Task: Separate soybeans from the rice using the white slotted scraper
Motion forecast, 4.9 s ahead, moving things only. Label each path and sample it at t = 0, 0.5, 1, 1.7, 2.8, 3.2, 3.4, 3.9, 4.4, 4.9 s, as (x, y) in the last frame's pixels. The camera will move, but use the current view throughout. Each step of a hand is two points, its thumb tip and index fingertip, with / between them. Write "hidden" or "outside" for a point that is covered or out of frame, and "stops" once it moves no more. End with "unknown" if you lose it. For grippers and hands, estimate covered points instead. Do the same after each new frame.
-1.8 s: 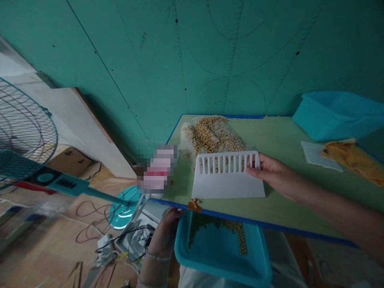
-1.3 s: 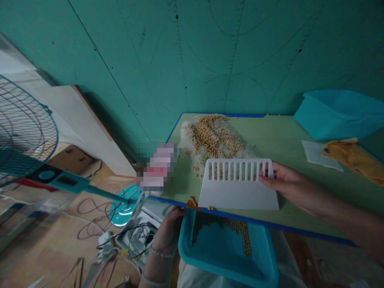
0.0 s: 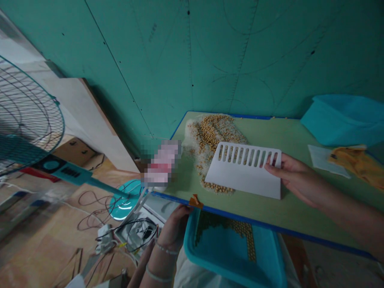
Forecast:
white slotted scraper: (246, 170) (246, 177) (250, 177) (250, 169) (250, 170) (247, 178) (246, 182) (244, 185) (244, 187) (245, 191)
right hand: (261, 163)/(259, 159) (262, 172)/(262, 167) (268, 172)/(267, 168) (267, 164)/(267, 161) (267, 167)/(264, 162) (264, 173)/(262, 169) (264, 177)/(261, 172) (262, 179)/(256, 173) (262, 180)/(258, 176) (263, 184)/(262, 181)

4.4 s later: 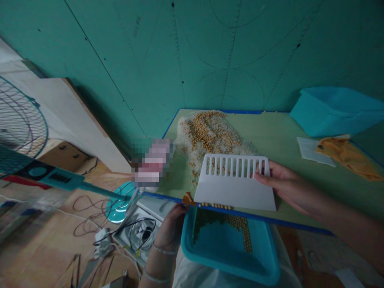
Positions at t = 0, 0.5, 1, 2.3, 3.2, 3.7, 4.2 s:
white slotted scraper: (235, 182) (236, 185) (242, 184) (216, 153) (223, 167) (226, 173) (228, 177)
teal plastic tub with soybeans: (229, 242) (230, 241) (230, 241) (218, 238) (221, 240) (226, 241) (231, 243)
left hand: (190, 208)/(193, 197) (191, 208)/(194, 197) (192, 207)/(194, 198) (181, 205)/(185, 195) (183, 206)/(187, 195) (187, 208)/(191, 197) (190, 208)/(196, 196)
right hand: (252, 174)/(249, 170) (253, 178)/(253, 175) (262, 179)/(256, 175) (230, 149)/(231, 144) (236, 162)/(235, 155) (240, 168)/(239, 160) (243, 171)/(244, 165)

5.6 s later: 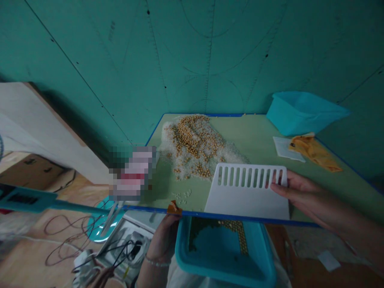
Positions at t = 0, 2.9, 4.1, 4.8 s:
white slotted scraper: (249, 190) (225, 176) (220, 172) (185, 164)
teal plastic tub with soybeans: (224, 248) (217, 247) (217, 247) (213, 246)
right hand: (267, 183)/(262, 179) (240, 169)/(236, 163) (236, 169)/(235, 164) (201, 157)/(206, 158)

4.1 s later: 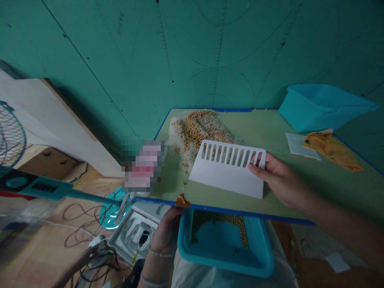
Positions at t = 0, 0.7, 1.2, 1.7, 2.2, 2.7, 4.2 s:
white slotted scraper: (229, 168) (195, 158) (196, 159) (230, 174) (228, 145) (223, 152) (245, 139)
left hand: (185, 208)/(187, 195) (182, 209)/(184, 200) (182, 210)/(183, 203) (183, 208)/(186, 199) (185, 210)/(186, 201) (183, 209)/(185, 198) (184, 209)/(187, 197)
right hand: (246, 165)/(246, 160) (212, 151)/(216, 153) (213, 153)/(216, 155) (247, 176)/(248, 172) (242, 144)/(246, 141) (240, 151)/(241, 146) (260, 138)/(262, 131)

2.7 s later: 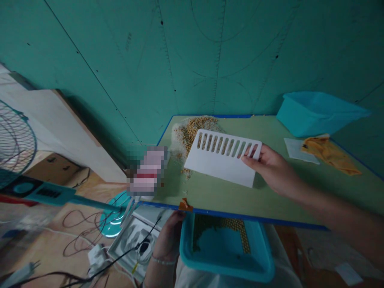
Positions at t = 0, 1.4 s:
white slotted scraper: (224, 157) (245, 144)
right hand: (240, 156)/(241, 151) (259, 143)/(261, 137)

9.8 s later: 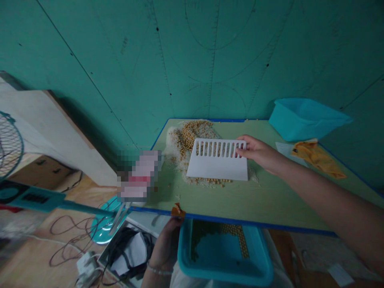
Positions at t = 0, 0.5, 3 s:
white slotted scraper: (218, 159) (219, 167) (221, 192)
right hand: (233, 150)/(234, 146) (233, 158)/(233, 152) (238, 182)/(234, 174)

